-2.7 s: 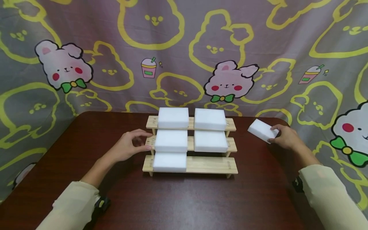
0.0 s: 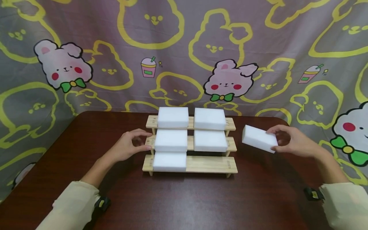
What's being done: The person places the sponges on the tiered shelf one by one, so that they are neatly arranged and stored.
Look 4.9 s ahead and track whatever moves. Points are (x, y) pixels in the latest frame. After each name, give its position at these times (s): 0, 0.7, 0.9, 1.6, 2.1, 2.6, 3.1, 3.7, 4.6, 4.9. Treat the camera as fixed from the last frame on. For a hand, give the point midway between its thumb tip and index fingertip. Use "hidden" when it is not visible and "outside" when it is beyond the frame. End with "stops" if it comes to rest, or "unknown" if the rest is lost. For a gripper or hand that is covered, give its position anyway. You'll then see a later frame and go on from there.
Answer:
white rectangular sponge: (260, 139) (256, 145) (253, 148) (236, 159) (227, 165) (219, 168) (216, 168) (213, 169) stops
right hand: (270, 142) (266, 148) (264, 150) (248, 160) (238, 166) (230, 170) (226, 172) (223, 173) stops

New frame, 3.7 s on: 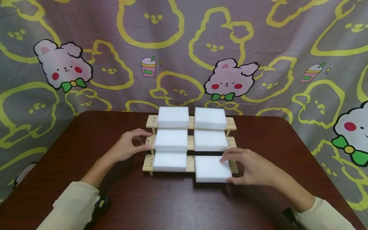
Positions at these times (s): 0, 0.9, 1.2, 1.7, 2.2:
white rectangular sponge: (213, 169) (213, 169) (213, 169) (212, 165) (211, 161)
right hand: (223, 173) (223, 174) (223, 175) (223, 170) (222, 166)

